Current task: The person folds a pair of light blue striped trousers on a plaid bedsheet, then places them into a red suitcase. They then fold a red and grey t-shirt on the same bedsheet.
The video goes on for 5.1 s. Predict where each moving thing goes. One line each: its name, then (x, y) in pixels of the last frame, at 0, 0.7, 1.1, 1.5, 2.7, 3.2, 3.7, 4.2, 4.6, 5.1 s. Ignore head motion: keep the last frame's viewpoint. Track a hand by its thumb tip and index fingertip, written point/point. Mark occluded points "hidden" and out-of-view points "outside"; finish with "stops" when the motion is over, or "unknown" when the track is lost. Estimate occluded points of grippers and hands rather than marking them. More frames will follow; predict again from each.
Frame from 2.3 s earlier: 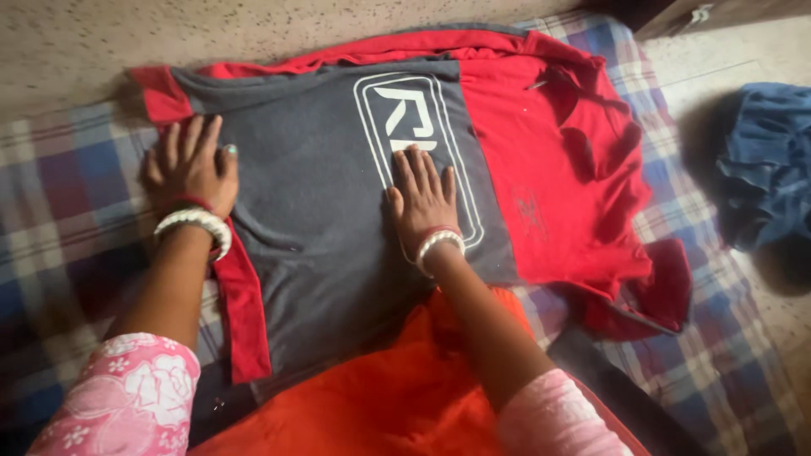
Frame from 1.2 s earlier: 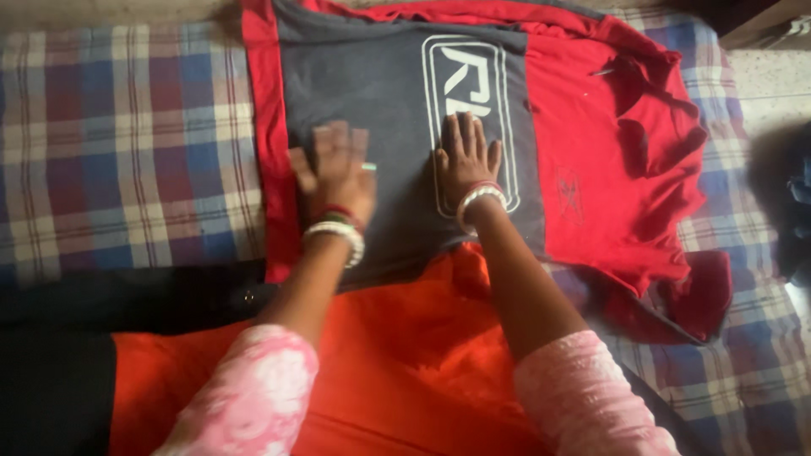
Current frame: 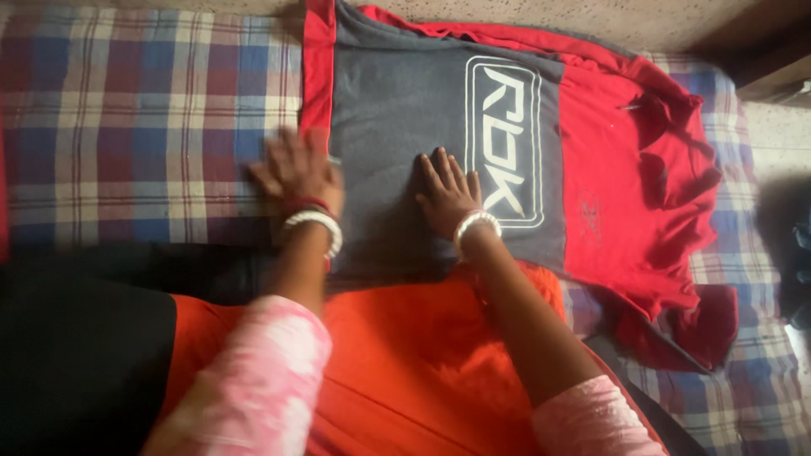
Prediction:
left hand: (333, 162)/(317, 129) (366, 148)/(366, 113) (344, 143)/(340, 108) (339, 145)/(336, 107) (348, 142)/(337, 99) (348, 140)/(348, 105) (342, 144)/(344, 110) (339, 142)/(342, 110) (338, 143)/(340, 110) (340, 148)/(332, 113)
right hand: (420, 196)/(424, 154) (427, 190)/(434, 149) (452, 144)/(474, 117) (365, 159)/(368, 121) (499, 150)/(524, 116) (367, 159)/(375, 118) (426, 160)/(451, 123) (416, 154)/(413, 127) (441, 145)/(442, 145) (302, 128)/(304, 122)

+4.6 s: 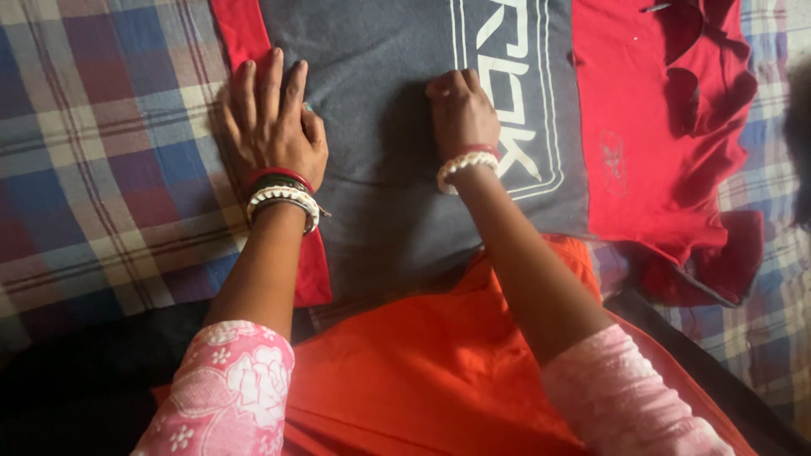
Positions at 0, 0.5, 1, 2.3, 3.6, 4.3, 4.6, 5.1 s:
left hand: (304, 111)/(299, 64) (310, 116)/(289, 70) (311, 106)/(283, 43) (307, 99)/(285, 35) (308, 95)/(279, 33) (366, 143)/(344, 95) (441, 179)/(440, 130) (367, 157)/(341, 111)
right hand: (437, 91)/(438, 91) (251, 100)/(253, 90) (501, 38)/outside (307, 62)/outside (302, 97)/(290, 39) (466, 160)/(489, 110) (439, 178)/(444, 122) (434, 182)/(439, 133)

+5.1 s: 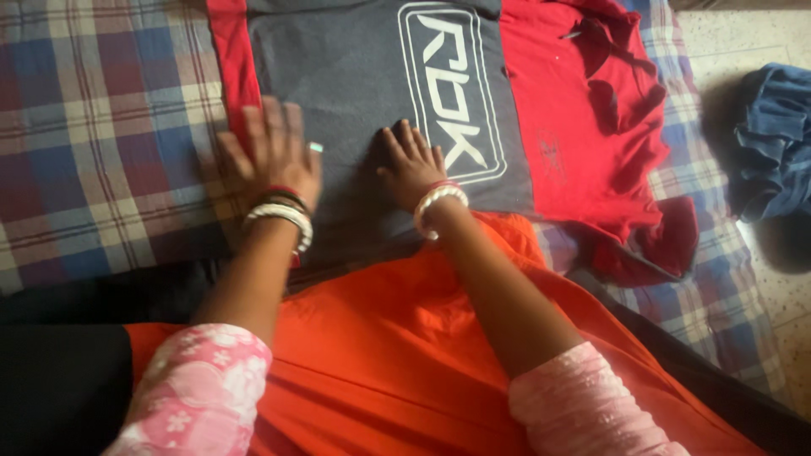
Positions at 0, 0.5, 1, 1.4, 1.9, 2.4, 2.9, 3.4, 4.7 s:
red and grey t-shirt: (463, 114) (463, 114) (463, 114) (463, 114) (463, 114) (463, 114) (463, 114) (463, 114) (399, 75)
left hand: (316, 148)/(290, 107) (290, 146)/(264, 108) (379, 173)/(377, 131) (302, 119)/(278, 76) (285, 109)/(264, 67) (278, 114)/(268, 72) (282, 113)/(272, 71) (279, 116)/(272, 73) (523, 96)/(538, 54)
right hand: (382, 172)/(384, 127) (419, 148)/(433, 109) (391, 151)/(399, 108) (454, 118)/(489, 88) (385, 95)/(407, 53) (358, 108)/(365, 65) (390, 107)/(405, 68) (441, 103)/(466, 65) (576, 105)/(595, 78)

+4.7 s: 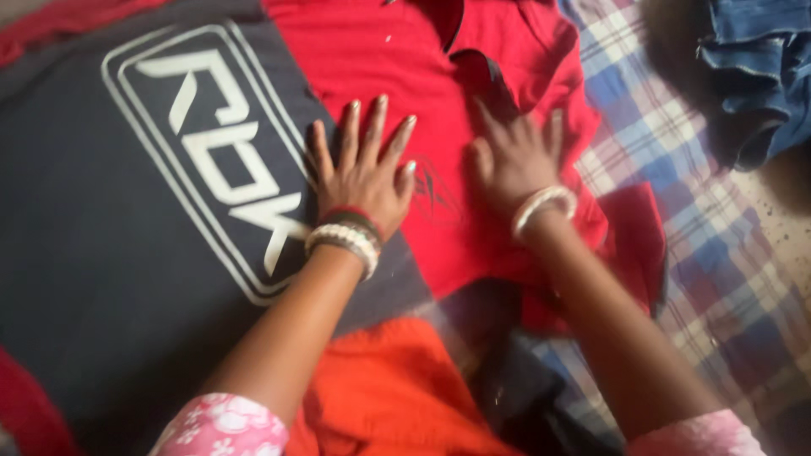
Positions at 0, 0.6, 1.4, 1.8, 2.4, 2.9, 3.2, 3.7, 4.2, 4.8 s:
red and grey t-shirt: (253, 177) (292, 181) (308, 177) stops
left hand: (407, 163)/(407, 110) (461, 164)/(461, 117) (449, 160)/(447, 113) (450, 161)/(451, 114) (380, 116)/(378, 72) (413, 129)/(409, 82) (482, 149)/(489, 100) (475, 148)/(480, 102) (472, 146)/(477, 101) (469, 142)/(475, 99)
right hand: (477, 146)/(488, 109) (526, 84)/(556, 54) (484, 120)/(490, 102) (493, 107)/(493, 103) (406, 72)/(410, 76) (520, 55)/(516, 48) (662, 45)/(666, 38) (521, 114)/(543, 69) (536, 127)/(568, 91) (542, 129)/(574, 92)

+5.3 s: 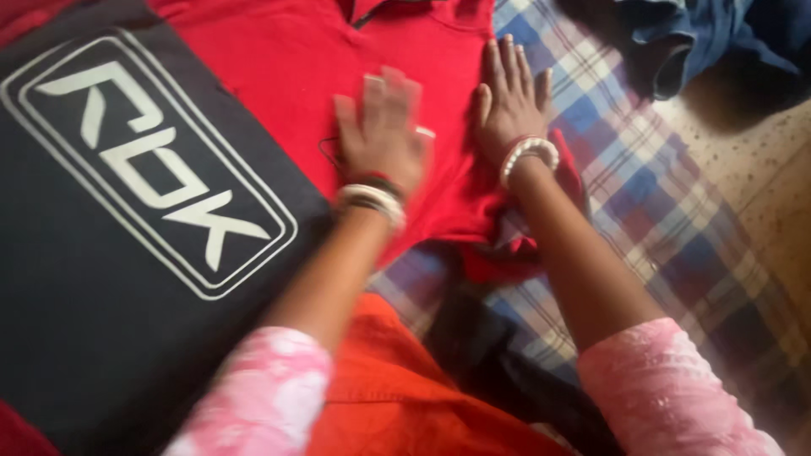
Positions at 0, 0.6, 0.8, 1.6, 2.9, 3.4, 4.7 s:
left hand: (424, 136)/(409, 85) (459, 235)/(462, 185) (402, 189)/(393, 139) (398, 182)/(390, 132) (292, 268)/(272, 227) (294, 268)/(278, 226) (327, 217)/(317, 174)
right hand: (482, 99)/(494, 53) (462, 106)/(468, 62) (460, 112)/(471, 85) (460, 105)/(468, 67) (306, 271)/(295, 222) (348, 223)/(342, 179) (337, 195)/(337, 150)

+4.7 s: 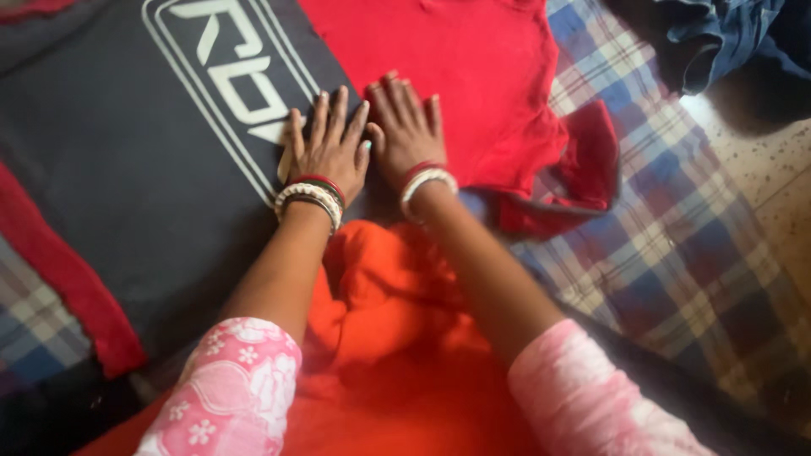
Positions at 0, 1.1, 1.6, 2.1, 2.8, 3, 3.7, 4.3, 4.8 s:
left hand: (362, 144)/(360, 99) (359, 136)/(358, 92) (352, 159)/(350, 115) (177, 232)/(150, 189) (150, 228)/(122, 189) (148, 226)/(120, 186) (202, 222)/(176, 186) (197, 241)/(179, 198) (214, 230)/(196, 191)
right hand: (375, 125)/(383, 80) (454, 66)/(477, 28) (369, 127)/(369, 80) (275, 170)/(267, 116) (226, 206)/(204, 155) (242, 204)/(224, 151) (278, 210)/(267, 180) (255, 232)/(245, 185) (368, 152)/(384, 110)

